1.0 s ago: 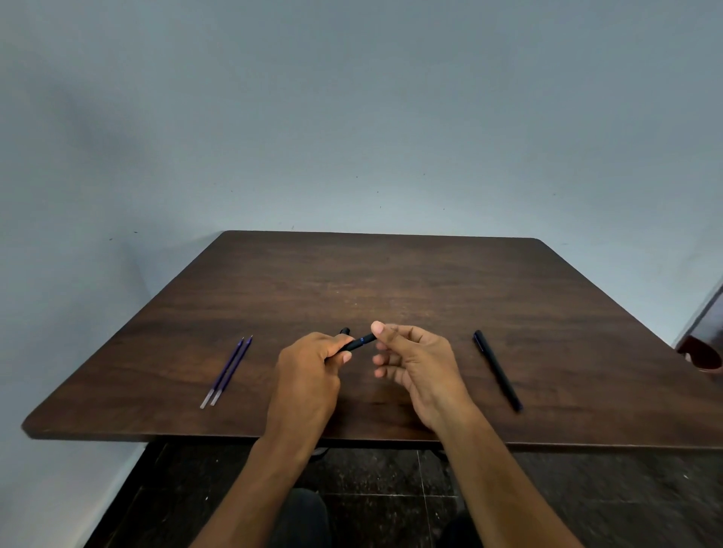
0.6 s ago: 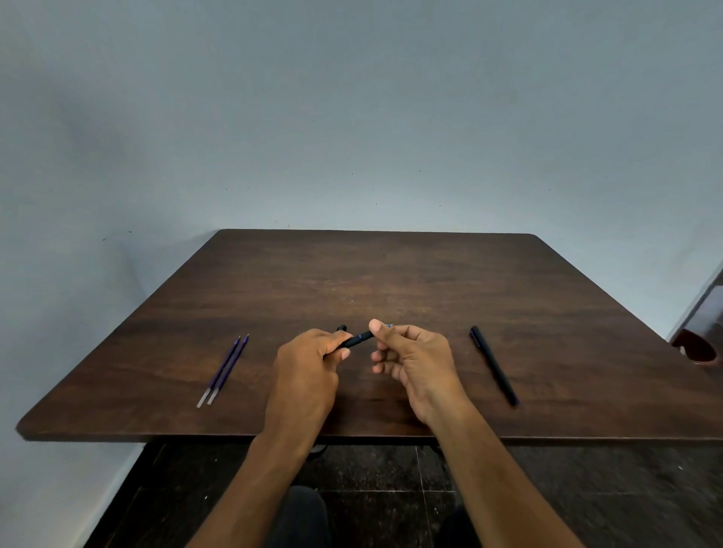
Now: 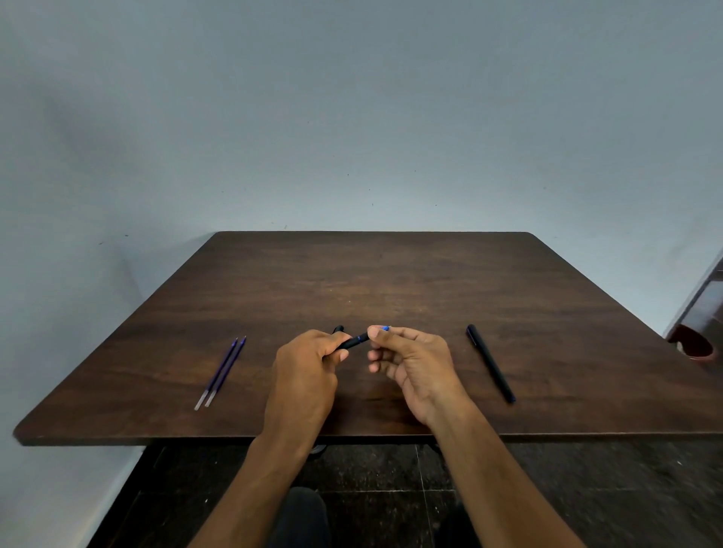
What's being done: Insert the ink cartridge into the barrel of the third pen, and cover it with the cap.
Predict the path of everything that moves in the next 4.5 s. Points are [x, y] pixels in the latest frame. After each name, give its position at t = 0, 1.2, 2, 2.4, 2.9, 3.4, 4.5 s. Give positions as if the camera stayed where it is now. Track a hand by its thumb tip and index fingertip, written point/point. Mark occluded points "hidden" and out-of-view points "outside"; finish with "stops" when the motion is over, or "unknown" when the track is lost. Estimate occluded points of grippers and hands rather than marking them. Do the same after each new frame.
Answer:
black pen barrel with blue tip: [349, 343] [345, 344] [303, 335] [325, 338] [336, 334] [343, 334] [462, 371]
black pen cap: [339, 329] [339, 329] [339, 329] [375, 305] [368, 312] [368, 318] [452, 332]
left hand: [340, 348]/[347, 331] [334, 351]/[340, 333] [302, 344]/[297, 328] [323, 346]/[322, 328] [335, 340]/[335, 323] [342, 339]/[342, 323] [436, 332]/[446, 339]
right hand: [365, 334]/[367, 336] [357, 335]/[358, 342] [335, 334]/[342, 334] [376, 300]/[371, 309] [367, 307]/[365, 314] [366, 314]/[364, 320] [445, 335]/[469, 331]

